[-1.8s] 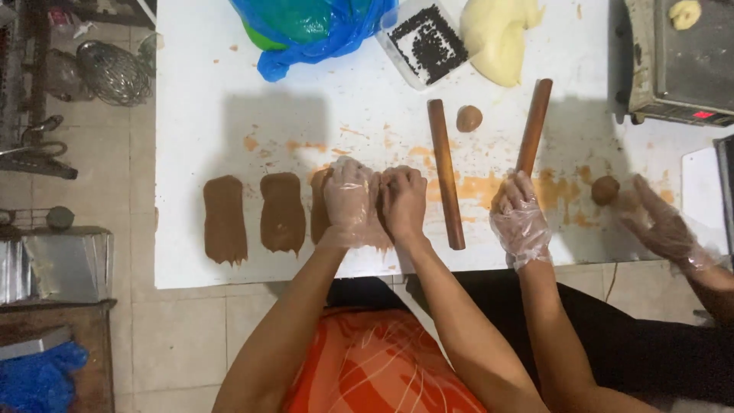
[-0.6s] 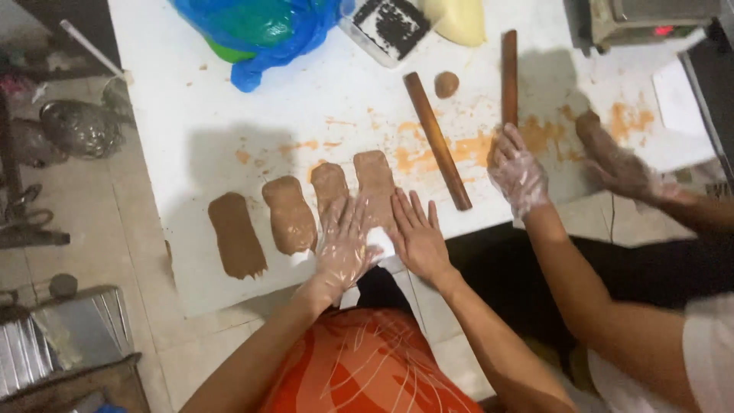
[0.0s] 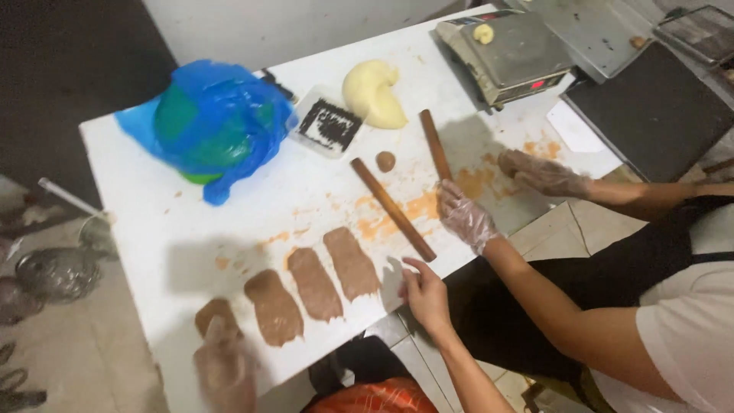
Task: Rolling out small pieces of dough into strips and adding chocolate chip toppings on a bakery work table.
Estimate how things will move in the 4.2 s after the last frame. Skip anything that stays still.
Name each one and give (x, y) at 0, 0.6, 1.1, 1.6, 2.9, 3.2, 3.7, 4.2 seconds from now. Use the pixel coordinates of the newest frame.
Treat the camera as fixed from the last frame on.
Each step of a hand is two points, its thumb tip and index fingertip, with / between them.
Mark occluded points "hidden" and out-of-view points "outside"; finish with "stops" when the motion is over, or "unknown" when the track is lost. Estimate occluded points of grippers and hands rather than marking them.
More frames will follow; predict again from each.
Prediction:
clear plastic tub of chocolate chips: (327, 124) (325, 112) (321, 151) (299, 175) stops
right hand: (406, 270)/(400, 262) (341, 129)/(349, 138) (349, 175)/(346, 178) (350, 231)/(351, 239) (383, 268)/(380, 270) stops

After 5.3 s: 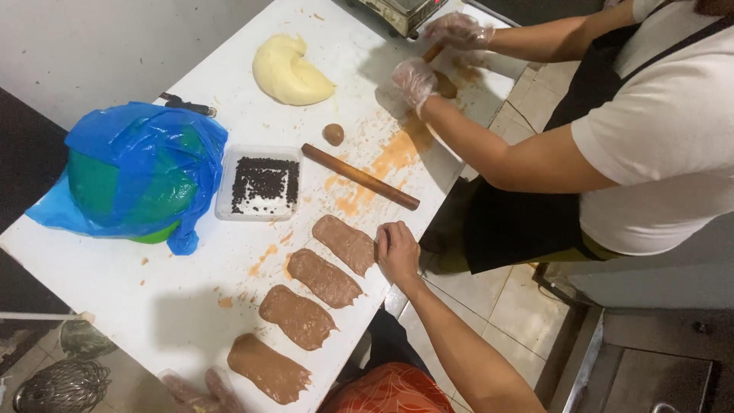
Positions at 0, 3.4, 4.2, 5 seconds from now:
left hand: (208, 371)/(180, 379) (220, 364)/(213, 370) (214, 375)/(204, 365) unknown

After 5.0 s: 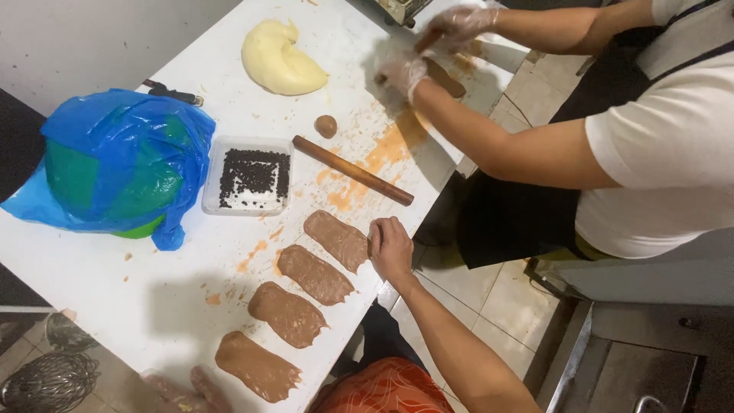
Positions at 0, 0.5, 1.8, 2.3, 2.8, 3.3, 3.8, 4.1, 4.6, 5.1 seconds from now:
reddish wooden rolling pin: (417, 47) (417, 47) (417, 47) (392, 86) (450, 56) (470, 75) (443, 69) (421, 56) (417, 50) (432, 47)
right hand: (375, 227)/(374, 227) (375, 226)/(373, 228) (375, 222)/(375, 226) (399, 126)/(403, 116) (459, 58)/(450, 48) (488, 100)/(478, 81) (453, 65)/(444, 56) (436, 29)/(427, 17) (446, 51)/(439, 31) (454, 32)/(452, 28)

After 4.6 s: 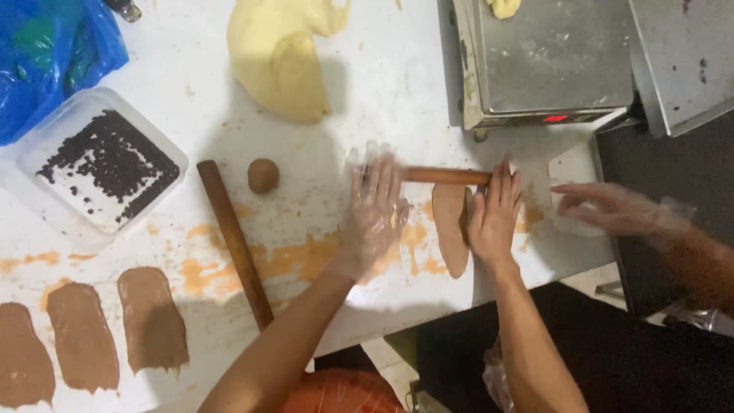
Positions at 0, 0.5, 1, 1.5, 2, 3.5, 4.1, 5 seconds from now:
dark wooden rolling pin: (236, 247) (236, 247) (236, 247) (236, 247) (190, 183) (199, 192) stops
reddish wooden rolling pin: (438, 176) (459, 186) (455, 255) (502, 238) (562, 233) stops
piece of brown dough: (452, 227) (452, 227) (452, 227) (452, 227) (452, 227) (450, 226) (461, 241) (425, 395)
left hand: (412, 206)/(399, 168) (429, 202)/(419, 165) (428, 327)/(418, 279) (245, 289)/(247, 252) (227, 177)/(217, 157) (441, 178)/(437, 187) (474, 221)/(479, 211) outside/(395, 398)
right hand: (481, 195)/(498, 166) (518, 176)/(524, 165) (502, 270)/(488, 235) (510, 294)/(522, 274) (442, 285)/(445, 271) (468, 189)/(470, 188) (508, 211)/(505, 208) (468, 373)/(450, 355)

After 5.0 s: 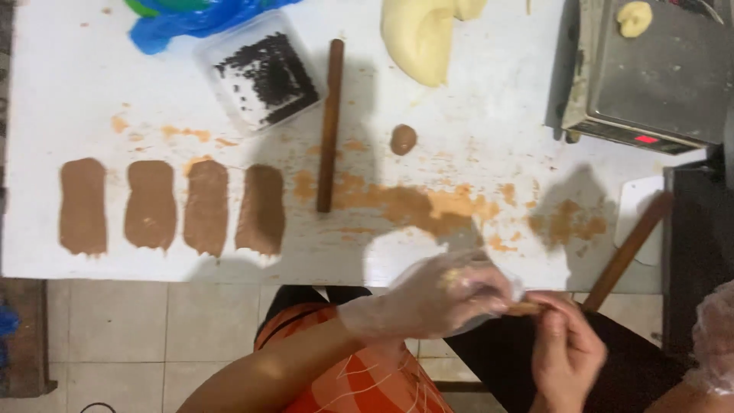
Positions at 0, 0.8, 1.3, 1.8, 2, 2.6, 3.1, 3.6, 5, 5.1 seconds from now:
dark wooden rolling pin: (330, 126) (475, 198) (504, 195) stops
piece of brown dough: (522, 307) (246, 311) (282, 312) (291, 208) (298, 215) (300, 206) (304, 218) (307, 216) stops
left hand: (506, 305)/(503, 297) (255, 312)/(269, 304) (275, 308)/(278, 296) (267, 210)/(270, 191) (283, 263)/(292, 247) (301, 276)/(308, 256) (292, 197)/(276, 188) (297, 171)/(285, 170) (286, 300)/(288, 261) (286, 297)/(286, 262)
right hand: (552, 310)/(533, 298) (447, 246)/(472, 232) (310, 311)/(310, 298) (330, 218)/(341, 197) (318, 270)/(313, 249) (310, 281)/(308, 252) (326, 195)/(335, 188) (320, 178)/(325, 180) (284, 304)/(297, 265) (292, 291)/(306, 257)

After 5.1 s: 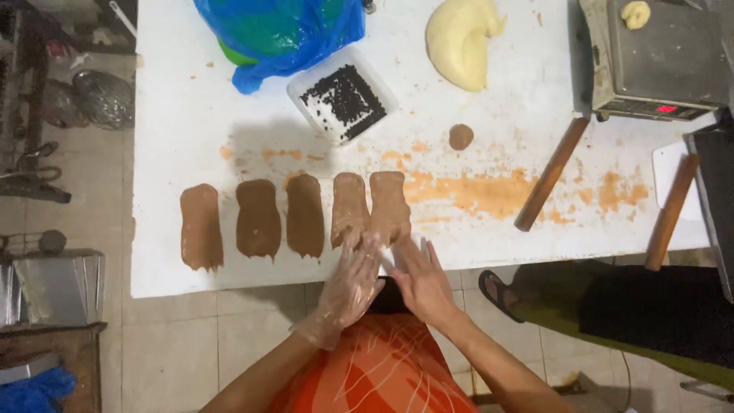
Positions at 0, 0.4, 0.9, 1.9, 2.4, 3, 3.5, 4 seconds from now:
clear plastic tub of chocolate chips: (342, 99) (342, 99) (342, 99) (178, 190) (178, 132) (130, 82) stops
pinch of chocolate chips: hidden hidden hidden hidden (163, 159) (195, 193) (182, 187) (182, 187)
left hand: (385, 281)/(380, 250) (349, 234)/(362, 222) (271, 201)/(251, 175) (85, 156)/(109, 153) (119, 115)/(124, 114) (167, 206)/(177, 192) (135, 164)/(141, 150) (126, 120)/(138, 112)
right hand: (391, 274)/(395, 245) (427, 213)/(421, 222) (388, 95)/(398, 79) (182, 237)/(194, 223) (158, 157)/(168, 146) (199, 200)/(206, 186) (176, 164)/(182, 158) (179, 149)/(179, 125)

